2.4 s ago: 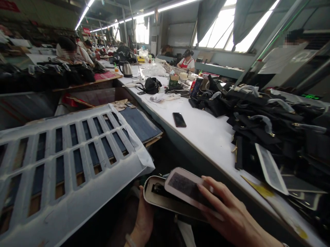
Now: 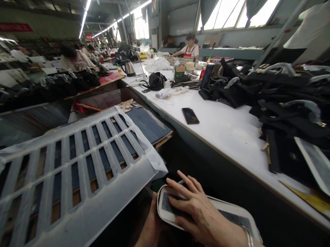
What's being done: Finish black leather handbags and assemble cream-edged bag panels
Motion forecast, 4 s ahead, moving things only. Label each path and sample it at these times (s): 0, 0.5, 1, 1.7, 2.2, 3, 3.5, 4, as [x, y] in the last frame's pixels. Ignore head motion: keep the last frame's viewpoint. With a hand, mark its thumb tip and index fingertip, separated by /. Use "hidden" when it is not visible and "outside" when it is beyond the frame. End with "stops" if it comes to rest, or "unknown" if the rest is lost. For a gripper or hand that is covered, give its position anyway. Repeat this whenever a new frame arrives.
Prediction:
cream-edged panel with black pocket: [206, 214] [210, 216] [211, 217] [211, 216] [213, 216] [213, 221] [203, 216] [218, 214]
black handbag body with cream rim: [199, 230] [199, 233] [199, 235] [195, 237] [196, 237] [198, 238] [203, 231] [227, 232]
left hand: [155, 194]/[168, 191] [158, 192]/[172, 189] [156, 192]/[170, 192] [157, 193]/[169, 192] [161, 192]/[165, 186] [162, 196]/[165, 188] [163, 195]/[165, 183] [228, 239]/[249, 236]
right hand: [178, 219]/[167, 207] [180, 216]/[166, 199] [179, 216]/[166, 199] [180, 213]/[168, 199] [182, 213]/[168, 198] [179, 217]/[167, 199] [176, 222]/[170, 185] [262, 215]/[252, 217]

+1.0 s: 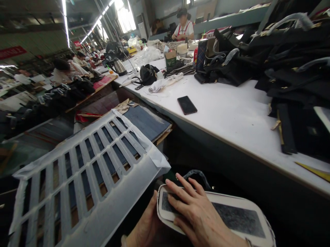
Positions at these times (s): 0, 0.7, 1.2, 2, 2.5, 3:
cream-edged panel with black pocket: [213, 215] [214, 214] [216, 213] [217, 217] [207, 212] [220, 212]
black handbag body with cream rim: [204, 232] [200, 234] [200, 235] [201, 236] [208, 228] [231, 232]
left hand: [156, 192]/[172, 190] [157, 193]/[171, 190] [160, 192]/[166, 184] [162, 196]/[166, 186] [163, 194]/[166, 181] [233, 238]/[257, 235]
right hand: [180, 216]/[165, 199] [180, 213]/[167, 199] [181, 213]/[167, 198] [178, 218]/[166, 200] [175, 224]/[166, 185] [276, 207]/[264, 208]

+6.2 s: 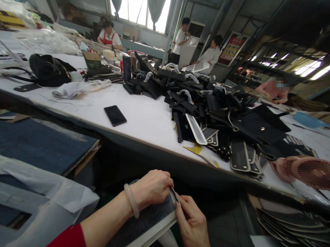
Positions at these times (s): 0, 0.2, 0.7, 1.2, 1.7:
cream-edged panel with black pocket: [147, 220] [148, 216] [151, 212] stops
black handbag body with cream rim: [155, 236] [156, 232] [160, 225] [159, 229] [165, 227]
right hand: [176, 202]/[170, 196] [176, 200]/[169, 196] [176, 201]/[169, 194] [176, 205]/[169, 197] [171, 199]/[177, 206]

